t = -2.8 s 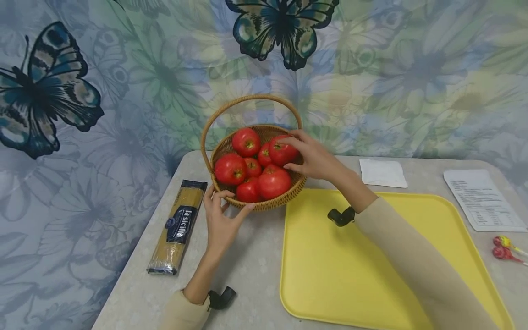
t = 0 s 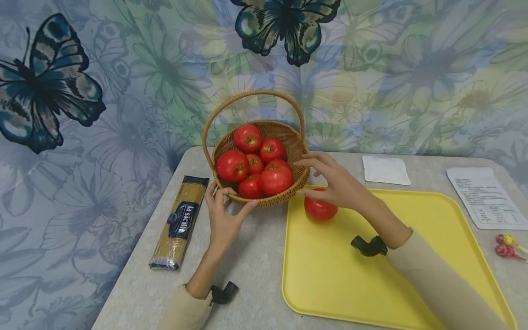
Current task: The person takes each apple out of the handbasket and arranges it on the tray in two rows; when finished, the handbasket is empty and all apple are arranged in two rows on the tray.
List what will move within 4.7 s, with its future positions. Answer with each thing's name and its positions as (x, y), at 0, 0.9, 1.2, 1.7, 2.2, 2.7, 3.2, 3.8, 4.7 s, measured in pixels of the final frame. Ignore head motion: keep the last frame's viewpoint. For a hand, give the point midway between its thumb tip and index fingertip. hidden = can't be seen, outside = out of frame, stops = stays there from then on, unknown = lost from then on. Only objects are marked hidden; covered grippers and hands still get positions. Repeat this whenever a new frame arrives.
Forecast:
red apple: (276, 178) (276, 176) (305, 161) (362, 196) (360, 206) (357, 210) stops
red apple: (232, 166) (232, 166) (232, 166) (232, 166) (232, 166) (232, 166) (232, 166) (230, 166) (295, 158)
right hand: (290, 180) (265, 178) (296, 168) (352, 202) (347, 212) (339, 193) (267, 172) (220, 171) (285, 160)

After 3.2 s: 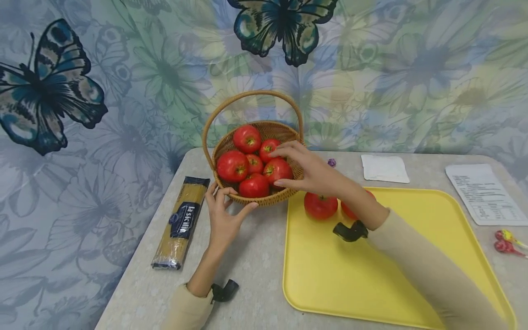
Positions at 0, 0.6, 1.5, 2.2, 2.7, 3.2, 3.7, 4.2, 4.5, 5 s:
red apple: (233, 167) (231, 166) (294, 156) (401, 204) (400, 208) (394, 205) stops
right hand: (267, 171) (221, 171) (284, 159) (387, 203) (388, 203) (379, 194) (306, 162) (251, 141) (243, 135) (236, 137)

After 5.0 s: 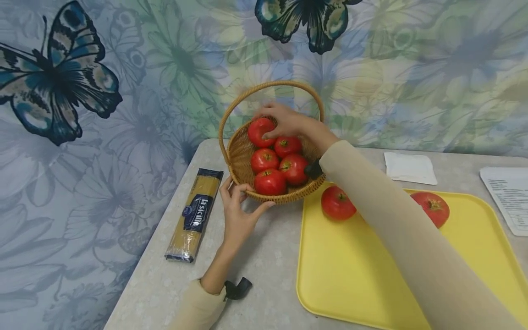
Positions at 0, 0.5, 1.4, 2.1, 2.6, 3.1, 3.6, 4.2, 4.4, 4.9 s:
red apple: (262, 132) (261, 133) (268, 126) (368, 159) (480, 191) (479, 215) stops
right hand: (252, 130) (251, 135) (257, 128) (359, 163) (465, 187) (463, 207) (454, 202) (452, 200) (437, 187) (311, 167)

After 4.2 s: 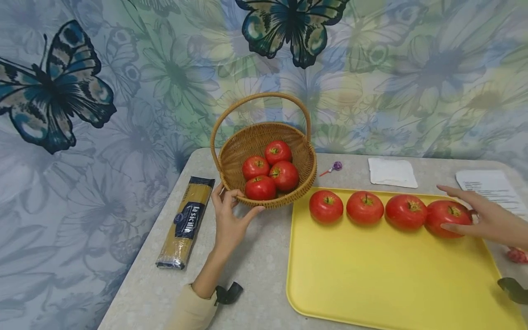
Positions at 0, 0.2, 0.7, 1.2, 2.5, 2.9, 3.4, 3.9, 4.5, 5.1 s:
red apple: (260, 188) (260, 188) (260, 188) (259, 187) (292, 174) (328, 234) (327, 250) stops
right hand: (432, 204) (416, 191) (296, 173) (246, 188) (284, 180) (320, 240) (322, 259) (324, 252) (284, 176) (270, 177)

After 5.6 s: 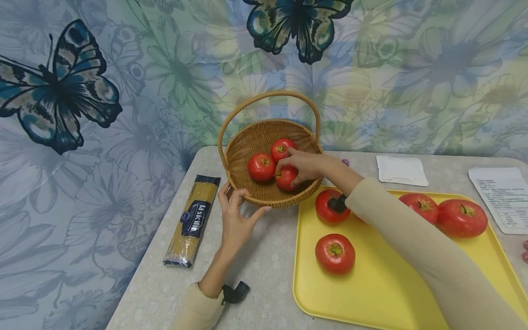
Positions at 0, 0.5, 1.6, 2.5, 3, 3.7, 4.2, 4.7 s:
red apple: (288, 177) (287, 171) (384, 235) (380, 247) stops
right hand: (277, 181) (276, 173) (384, 242) (379, 248) (385, 228) (290, 158) (271, 153) (272, 159)

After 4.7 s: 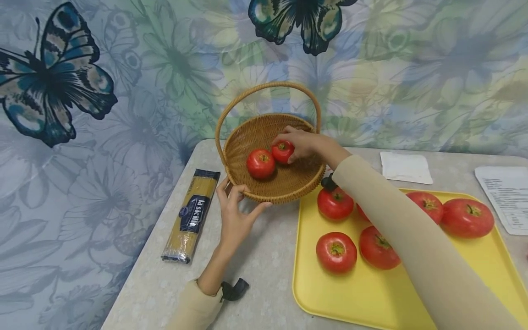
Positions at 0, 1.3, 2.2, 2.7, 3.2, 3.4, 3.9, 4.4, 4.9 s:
red apple: (284, 151) (300, 146) (445, 244) (451, 265) (460, 266) stops
right hand: (274, 154) (289, 146) (422, 239) (424, 258) (436, 249) (431, 241) (359, 205) (300, 171) (252, 163)

